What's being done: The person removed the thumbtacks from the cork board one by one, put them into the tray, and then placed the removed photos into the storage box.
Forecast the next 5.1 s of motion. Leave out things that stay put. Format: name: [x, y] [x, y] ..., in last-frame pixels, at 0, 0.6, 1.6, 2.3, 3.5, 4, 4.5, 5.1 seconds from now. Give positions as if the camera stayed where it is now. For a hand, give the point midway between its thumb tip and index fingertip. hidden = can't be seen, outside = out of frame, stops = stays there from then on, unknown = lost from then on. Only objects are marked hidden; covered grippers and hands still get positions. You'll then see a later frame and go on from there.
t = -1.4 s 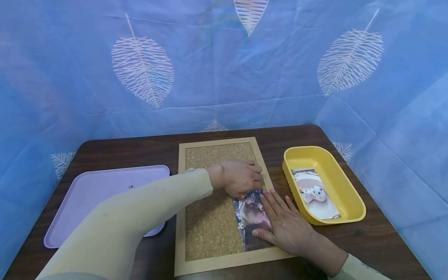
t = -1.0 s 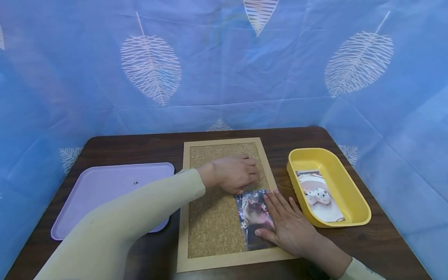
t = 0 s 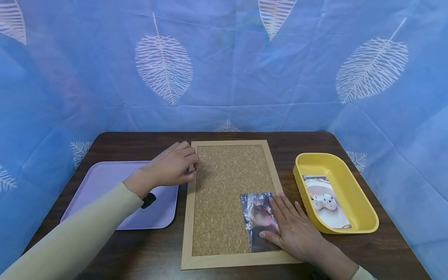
silver thumbtack: [196, 170] [153, 172] [158, 176] stops
left hand: [200, 169] [158, 173] [151, 182] [184, 186] [257, 213] [256, 218] unknown

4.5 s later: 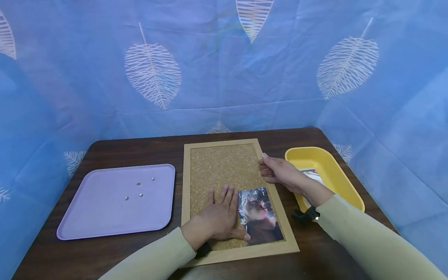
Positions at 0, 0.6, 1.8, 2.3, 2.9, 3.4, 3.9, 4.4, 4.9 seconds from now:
dark cat photo: [258, 215] [258, 215] [259, 214] [259, 215] [259, 215] [259, 215] [258, 207] [263, 198] [283, 191]
right hand: [265, 160] [261, 163] [273, 181] [269, 195] [268, 201] [269, 201] [271, 194] [277, 185] [296, 177]

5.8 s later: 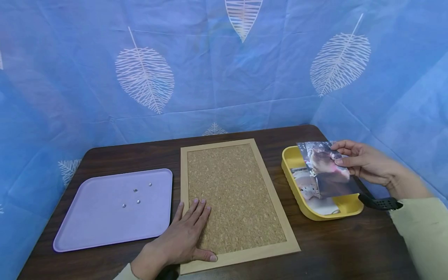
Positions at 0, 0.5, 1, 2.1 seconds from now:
dark cat photo: [328, 169] [330, 178] [322, 185] [317, 188]
right hand: [340, 156] [341, 166] [333, 171] unknown

